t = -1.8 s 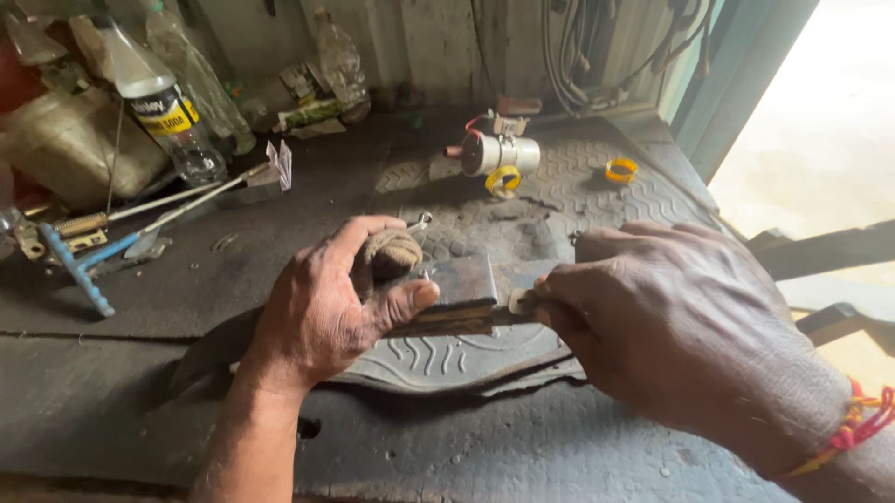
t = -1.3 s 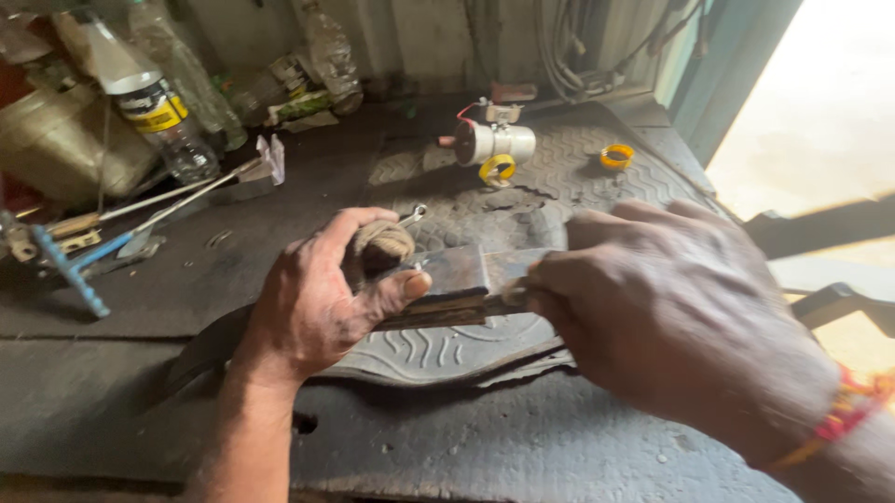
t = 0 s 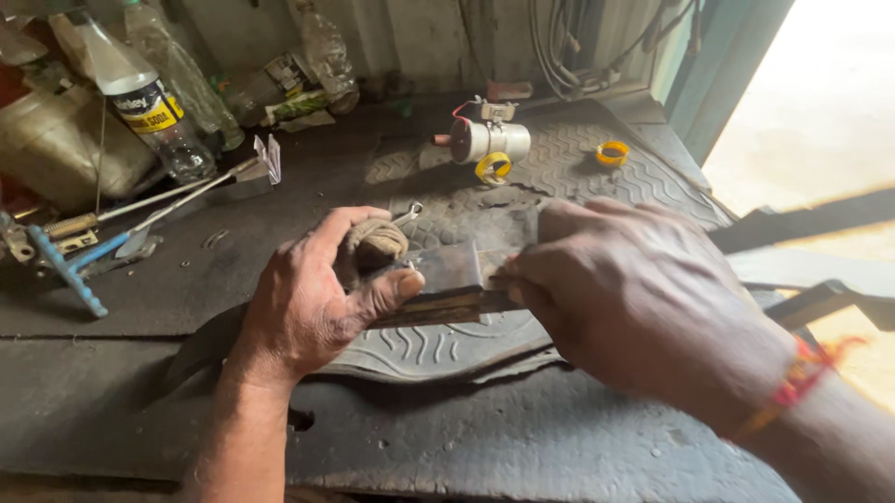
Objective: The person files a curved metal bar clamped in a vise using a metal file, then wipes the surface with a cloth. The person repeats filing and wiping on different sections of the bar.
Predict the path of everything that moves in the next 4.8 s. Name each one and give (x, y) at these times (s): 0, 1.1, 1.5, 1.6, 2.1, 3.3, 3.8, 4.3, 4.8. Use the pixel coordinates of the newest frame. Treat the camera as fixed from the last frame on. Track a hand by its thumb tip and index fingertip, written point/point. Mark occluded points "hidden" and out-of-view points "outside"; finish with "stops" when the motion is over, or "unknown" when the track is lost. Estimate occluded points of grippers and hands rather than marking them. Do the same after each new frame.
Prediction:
flat metal file blade: (734, 238) (685, 201) (686, 217) (684, 212) (694, 193) (603, 220) (608, 225) (600, 206) (607, 214)
brown cloth rag: (373, 246) (361, 247) (327, 210) (318, 224) (340, 242) (332, 271) (327, 276) (333, 270) (325, 271)
left hand: (419, 279)/(382, 222) (398, 272)/(376, 230) (328, 184)/(333, 200) (334, 192)/(332, 211) (336, 223)/(325, 223) (380, 324)/(353, 251) (372, 326)/(349, 251) (360, 314)/(338, 247) (364, 323)/(342, 246)
right hand: (510, 289)/(520, 284) (511, 232)/(539, 235) (511, 224)/(541, 227) (511, 219)/(539, 217) (511, 249)/(530, 234) (454, 321)/(453, 247) (462, 335)/(451, 248) (464, 337)/(447, 243) (453, 322)/(443, 238)

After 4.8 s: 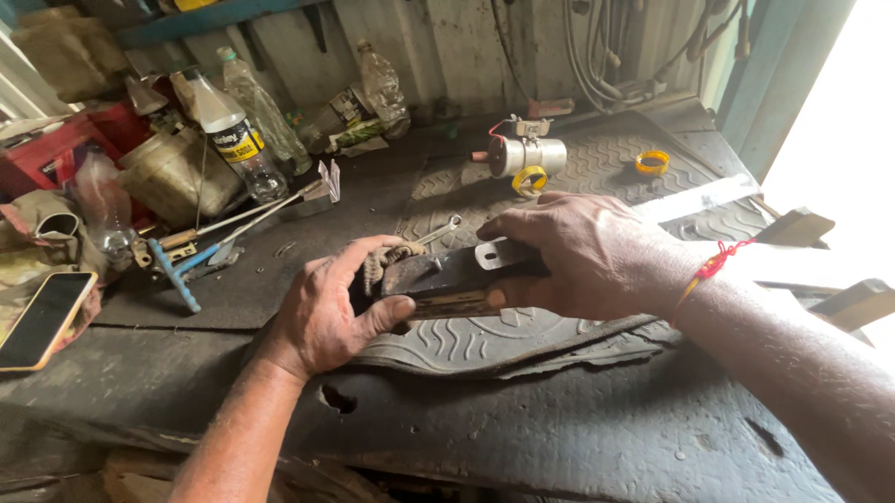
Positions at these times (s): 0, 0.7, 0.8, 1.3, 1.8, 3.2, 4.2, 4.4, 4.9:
flat metal file blade: (633, 215) (638, 216) (637, 215) (708, 220) (722, 201) (699, 192) (671, 206) (730, 147) (711, 124)
brown cloth rag: (385, 261) (386, 261) (387, 261) (396, 248) (399, 244) (392, 251) (401, 247) stops
left hand: (414, 304)/(398, 242) (417, 296)/(387, 258) (417, 297)/(389, 257) (381, 249)/(383, 247) (380, 244)/(381, 245) (382, 246)/(379, 249) (390, 243)/(386, 250) stops
right hand: (490, 308)/(485, 236) (488, 299)/(497, 248) (486, 299)/(503, 247) (558, 206)/(555, 164) (537, 238)/(531, 223) (535, 246)/(526, 239) (537, 249)/(515, 234) (529, 235)/(512, 223) (526, 235)/(515, 229)

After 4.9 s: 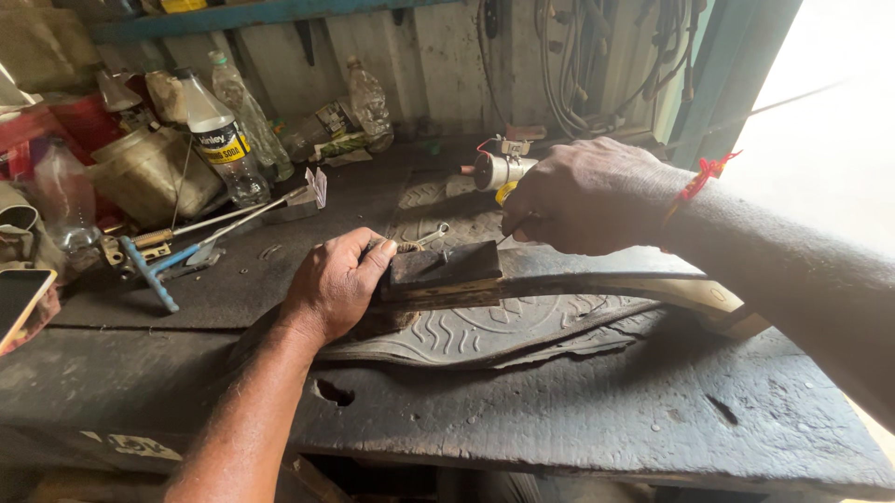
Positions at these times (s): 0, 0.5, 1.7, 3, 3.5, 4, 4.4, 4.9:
flat metal file blade: (671, 147) (687, 120) (673, 125) (678, 127) (649, 105) (682, 206) (685, 196) (685, 233)
right hand: (518, 236)/(506, 232) (514, 243)/(507, 244) (523, 235)/(523, 249) (510, 244)/(519, 259) (523, 226)/(519, 232) (518, 269)/(509, 259) (531, 247)/(514, 233) (516, 282)/(507, 268)

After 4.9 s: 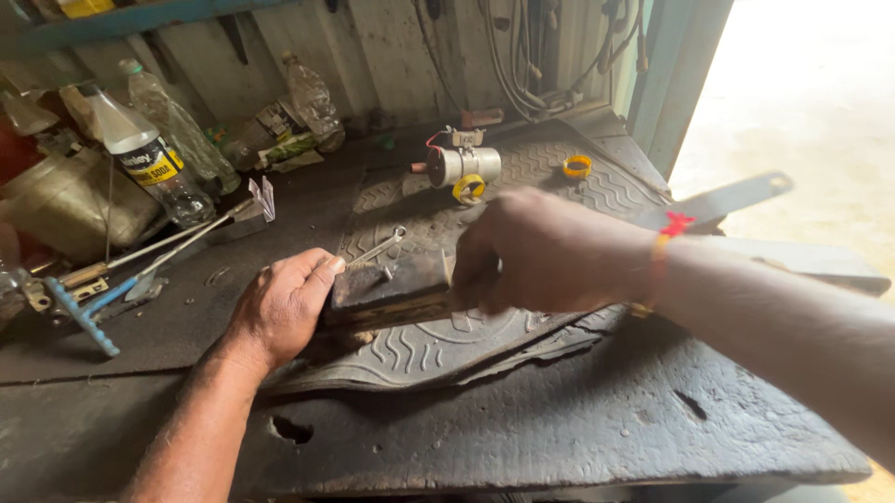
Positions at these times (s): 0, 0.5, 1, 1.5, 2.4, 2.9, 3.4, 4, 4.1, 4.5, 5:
flat metal file blade: (643, 226) (636, 243) (720, 405) (748, 404) (793, 346) stops
brown cloth rag: hidden hidden (326, 256) (485, 250) (387, 378) (461, 324) (461, 331) (488, 305) (479, 323) (483, 278) (453, 278)
left hand: (335, 259)/(332, 275) (335, 261)/(333, 275) (298, 214)/(312, 221) (484, 271)/(469, 249) (421, 380)/(415, 357) (537, 389)/(522, 310) (578, 428)/(494, 329) (586, 406)/(540, 225) (582, 423)/(535, 239) (588, 370)/(537, 224) (564, 380)/(483, 292)
right hand: (471, 294)/(462, 279) (489, 305)/(473, 295) (549, 421)/(530, 383) (554, 384)/(546, 330) (577, 274)/(585, 269) (587, 281)/(590, 267) (585, 276)/(589, 266) (582, 274)/(588, 264) (580, 276)/(585, 267) (584, 278)/(591, 268) (588, 276)/(595, 266)

